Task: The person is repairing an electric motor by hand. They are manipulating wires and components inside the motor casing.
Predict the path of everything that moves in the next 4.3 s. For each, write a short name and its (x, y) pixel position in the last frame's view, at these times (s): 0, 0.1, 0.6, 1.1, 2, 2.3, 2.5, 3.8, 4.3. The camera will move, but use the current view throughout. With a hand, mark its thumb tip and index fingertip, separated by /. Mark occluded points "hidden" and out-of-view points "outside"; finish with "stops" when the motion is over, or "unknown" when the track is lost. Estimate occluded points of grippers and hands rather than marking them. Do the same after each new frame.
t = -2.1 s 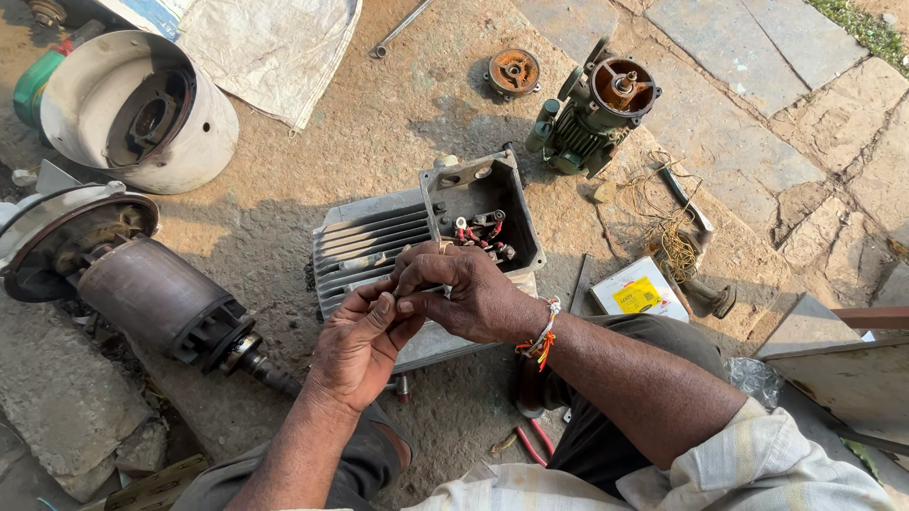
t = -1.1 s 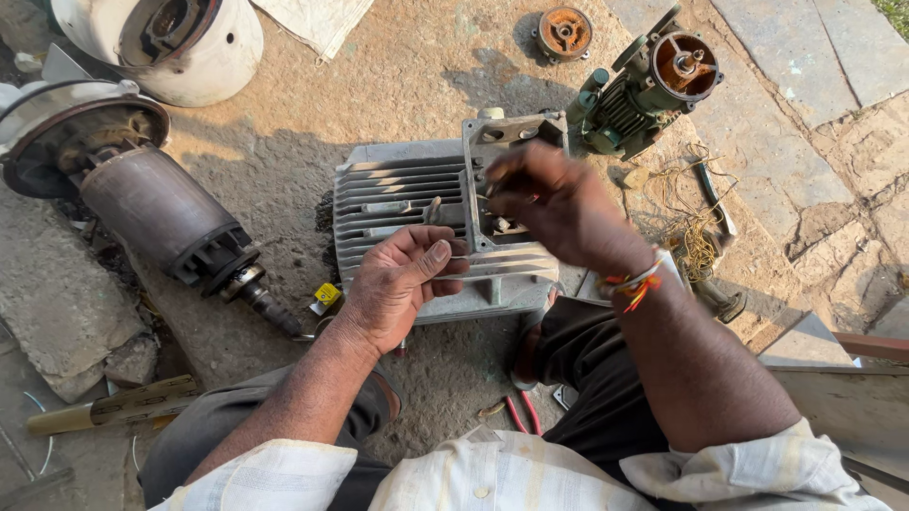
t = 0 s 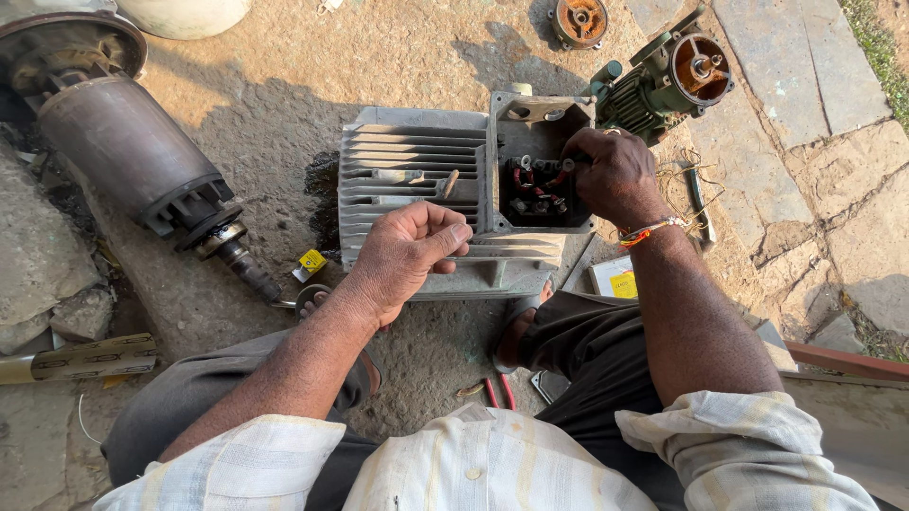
left hand: (465, 230)/(464, 228) (465, 230)/(464, 228) (472, 239)/(471, 235) (480, 246)/(477, 248) (471, 243)/(469, 245) stops
right hand: (572, 165)/(569, 154) (575, 167)/(567, 156) (580, 164)/(569, 151) (578, 162)/(567, 156) (571, 170)/(554, 158) (569, 165)/(553, 138) (563, 164)/(551, 141) (559, 177)/(565, 176) (565, 179)/(549, 162)

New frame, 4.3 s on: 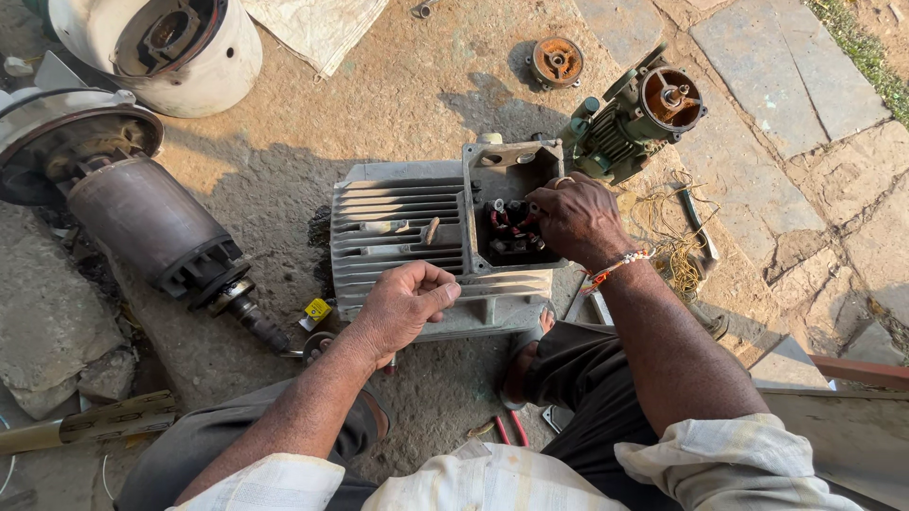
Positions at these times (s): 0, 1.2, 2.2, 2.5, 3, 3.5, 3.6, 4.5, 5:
right hand: (546, 215)/(529, 200) (549, 204)/(535, 196) (548, 207)/(537, 200) (532, 205)/(548, 202) (545, 204)/(540, 198) (544, 204)/(536, 195) (543, 203)/(545, 198) (541, 210)/(529, 184) (541, 205)/(534, 186)

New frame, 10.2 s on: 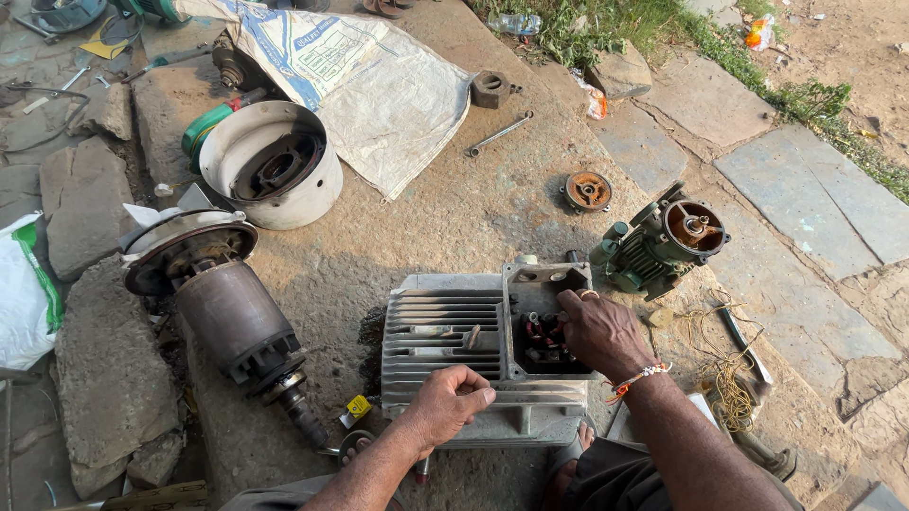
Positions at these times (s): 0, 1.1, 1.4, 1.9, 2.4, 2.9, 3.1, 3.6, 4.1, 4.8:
right hand: (572, 320)/(567, 303) (575, 322)/(567, 306) (575, 321)/(563, 306) (574, 319)/(568, 307) (574, 318)/(563, 301) (576, 319)/(565, 303) (574, 319)/(568, 307) (556, 336)/(531, 298) (556, 331)/(553, 326) (522, 322)/(519, 308)

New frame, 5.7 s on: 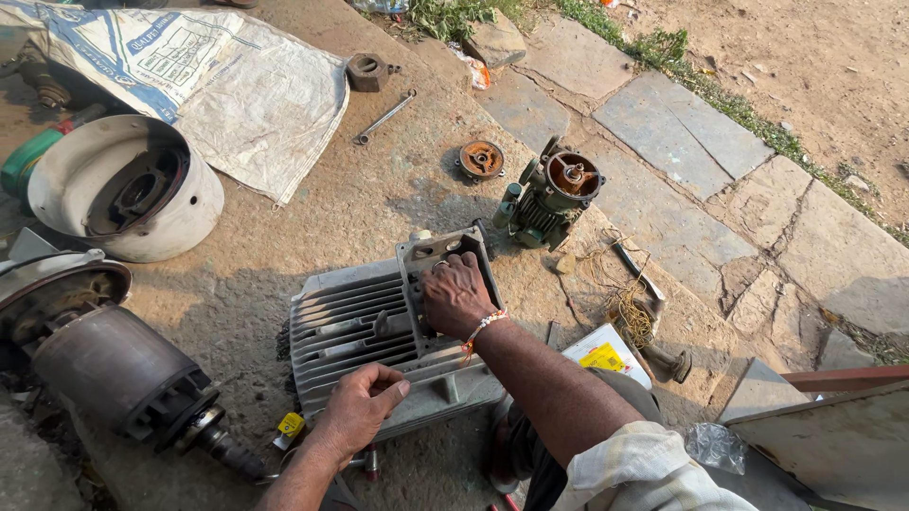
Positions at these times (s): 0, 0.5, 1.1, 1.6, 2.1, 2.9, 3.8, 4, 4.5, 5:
left hand: (407, 383)/(404, 384) (399, 395)/(392, 388) (345, 424)/(339, 409) (355, 410)/(350, 398) (353, 408)/(347, 399) (364, 406)/(358, 397) (360, 406)/(352, 398) (358, 406)/(349, 395) (345, 403)/(336, 397) (347, 405)/(338, 401)
right hand: (430, 297)/(431, 286) (424, 290)/(415, 269) (428, 281)/(433, 253) (430, 294)/(434, 282) (419, 294)/(432, 285) (423, 290)/(429, 278) (426, 292)/(429, 286) (416, 287)/(425, 283) stops

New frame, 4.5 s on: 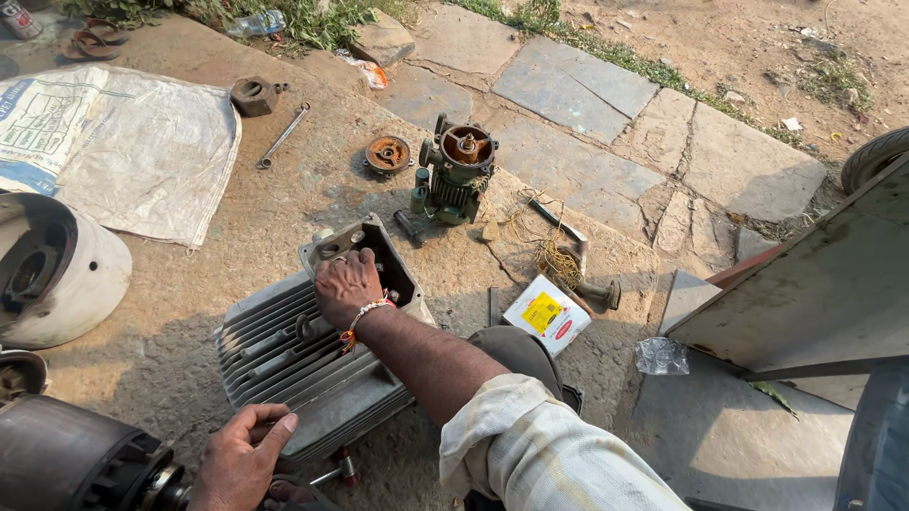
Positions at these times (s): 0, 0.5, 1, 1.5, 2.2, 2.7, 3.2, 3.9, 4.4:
left hand: (292, 415)/(285, 413) (295, 416)/(288, 417) (297, 415)/(291, 415) (301, 415)/(293, 415) (306, 414)/(300, 410) stops
right hand: (326, 278)/(335, 272) (329, 281)/(339, 277) (332, 288)/(340, 281) (333, 285)/(342, 279) (338, 286)/(346, 286) (336, 285)/(342, 278) (341, 286)/(344, 283) stops

